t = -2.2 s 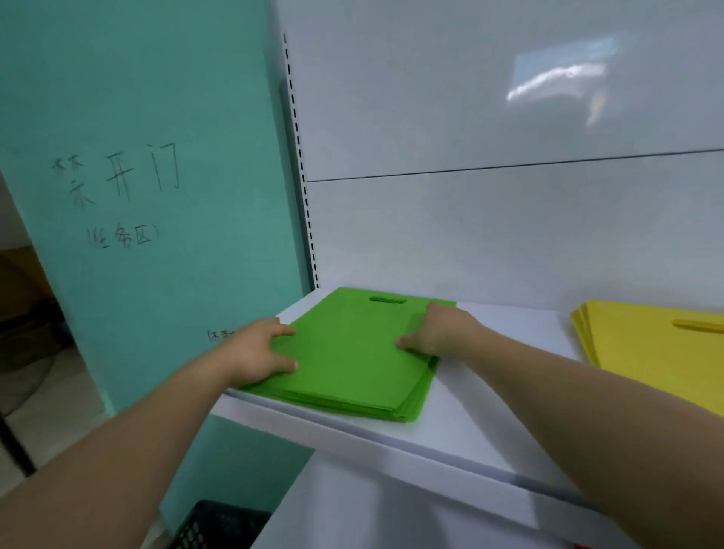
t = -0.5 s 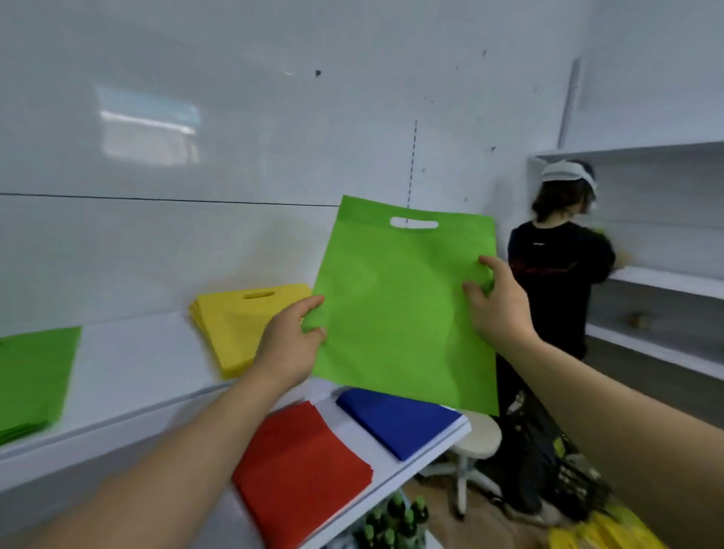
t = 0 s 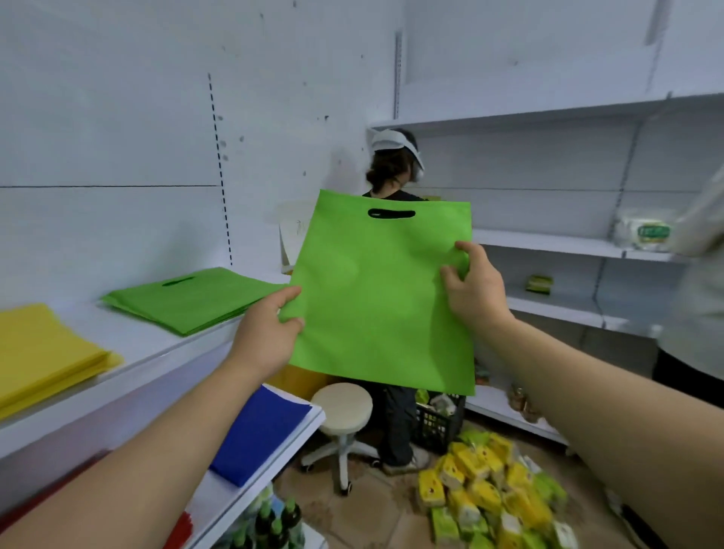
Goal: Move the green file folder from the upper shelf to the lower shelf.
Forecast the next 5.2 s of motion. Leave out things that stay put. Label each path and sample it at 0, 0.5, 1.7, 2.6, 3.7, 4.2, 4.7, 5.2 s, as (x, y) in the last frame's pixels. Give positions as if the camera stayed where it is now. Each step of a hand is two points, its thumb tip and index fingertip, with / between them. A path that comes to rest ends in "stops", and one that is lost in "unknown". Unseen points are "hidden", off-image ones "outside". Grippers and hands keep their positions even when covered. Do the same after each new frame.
green bag with cut-out handle: (382, 292) (337, 260) (203, 304) (191, 300) stops
left hand: (298, 316)/(297, 280) (275, 274)/(273, 250) (250, 297)/(192, 305) (143, 301)/(101, 285) unknown
right hand: (445, 265)/(458, 240) (377, 236)/(386, 219) (243, 284)/(239, 272) (174, 261)/(171, 250) outside outside outside outside

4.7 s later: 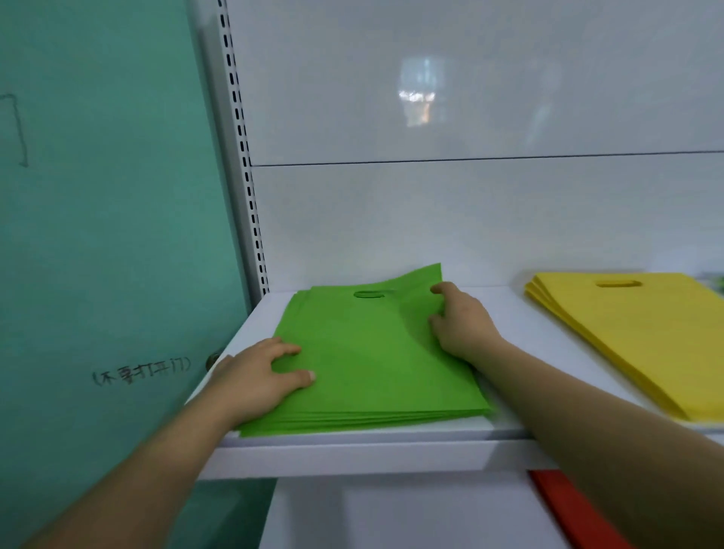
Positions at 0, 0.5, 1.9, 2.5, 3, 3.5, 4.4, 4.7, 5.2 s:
green bag with cut-out handle: (368, 349) (394, 284) hidden outside outside outside outside stops
left hand: (323, 371)/(303, 340) (311, 327)/(305, 291) unknown
right hand: (433, 314)/(435, 286) (492, 223)/(490, 193) unknown

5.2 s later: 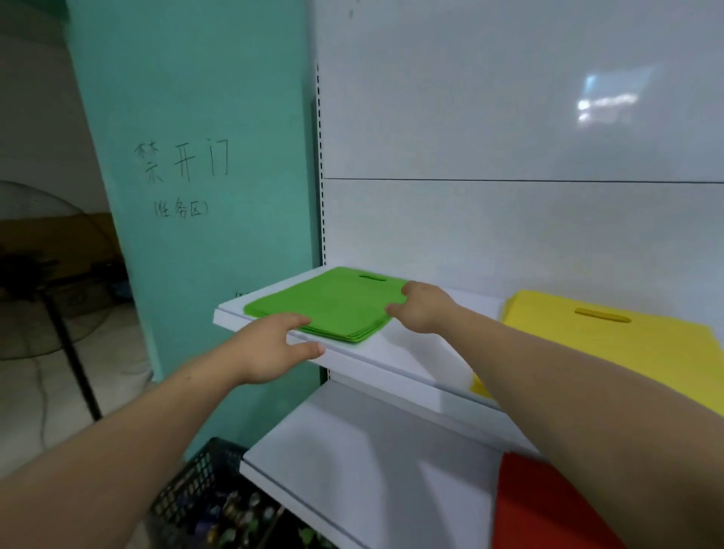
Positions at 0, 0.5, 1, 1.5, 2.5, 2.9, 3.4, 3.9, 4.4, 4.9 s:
green bag with cut-out handle: (337, 300) (334, 306) (344, 301) (349, 267) hidden hidden hidden outside outside outside
left hand: (323, 345)/(310, 314) (302, 306)/(303, 283) (302, 303)/(308, 290) (304, 281)/(308, 254) unknown
right hand: (387, 303)/(407, 288) (369, 297)/(398, 287) (395, 291)/(406, 268) (395, 243)/(399, 216) unknown

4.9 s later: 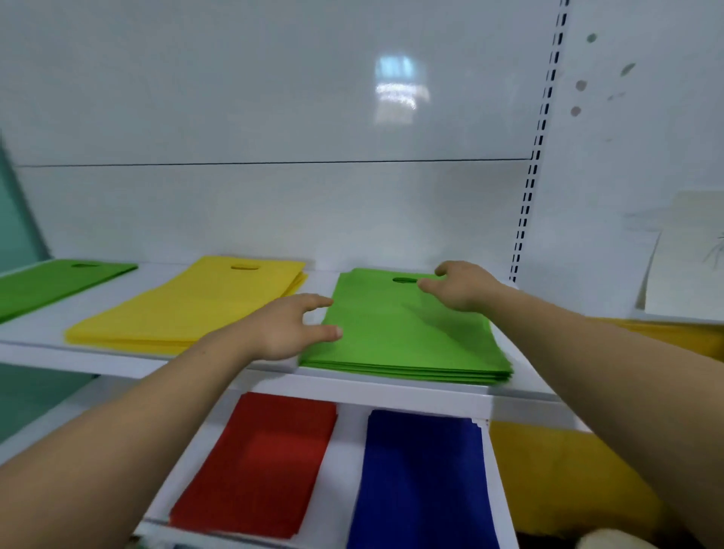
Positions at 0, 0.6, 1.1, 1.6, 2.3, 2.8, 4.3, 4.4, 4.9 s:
green bag with cut-out handle: (47, 284) (47, 284) (47, 284) (47, 284) (75, 297) (57, 252) outside outside (547, 305)
left hand: (342, 333)/(333, 297) (118, 320)/(123, 282) outside outside outside outside (399, 413)/(449, 335) (419, 386)/(458, 319) (404, 298)/(412, 261)
right hand: (418, 277)/(438, 268) (192, 261)/(229, 255) (6, 284)/(54, 273) (46, 275)/(90, 268) (72, 265)/(86, 245) outside unknown

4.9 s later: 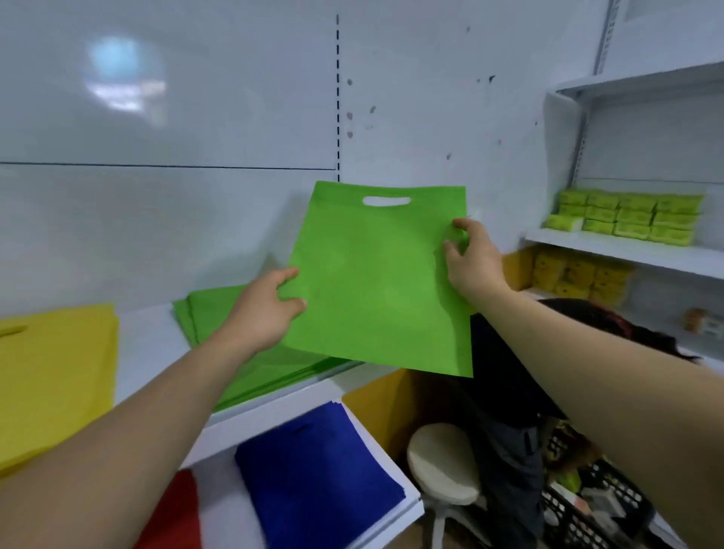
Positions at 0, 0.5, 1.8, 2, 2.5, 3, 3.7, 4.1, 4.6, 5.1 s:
green bag with cut-out handle: (382, 277) (268, 319) (270, 304) stops
left hand: (304, 297)/(295, 262) (225, 344)/(197, 316) (1, 436)/outside outside unknown
right hand: (449, 238)/(456, 218) (343, 292)/(334, 271) (113, 312)/(140, 296) outside outside outside outside unknown

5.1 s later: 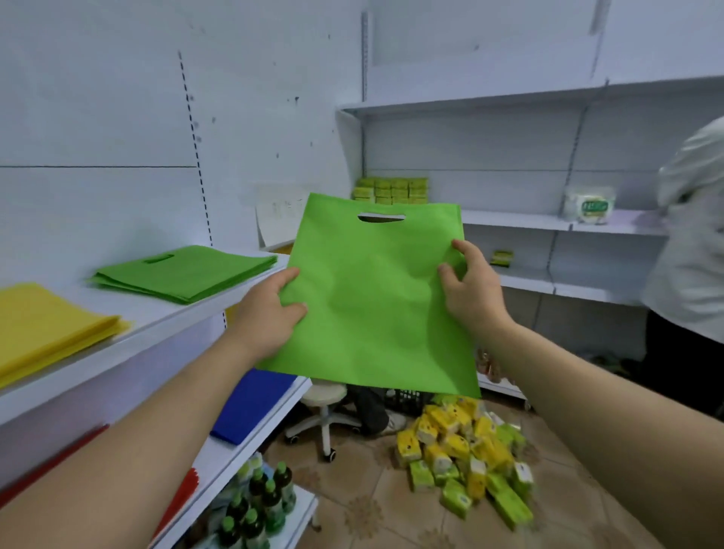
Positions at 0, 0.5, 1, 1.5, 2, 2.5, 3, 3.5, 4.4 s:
green bag with cut-out handle: (376, 294) (327, 244) (226, 252) (195, 270) (197, 262) stops
left hand: (303, 303)/(296, 264) (280, 246)/(273, 221) (189, 261)/(167, 243) (201, 277)/(163, 269) (195, 275)/(159, 268) outside unknown
right hand: (442, 262)/(454, 237) (371, 221)/(381, 204) (254, 223)/(257, 212) (206, 253)/(209, 253) (185, 244)/(186, 237) outside outside outside outside

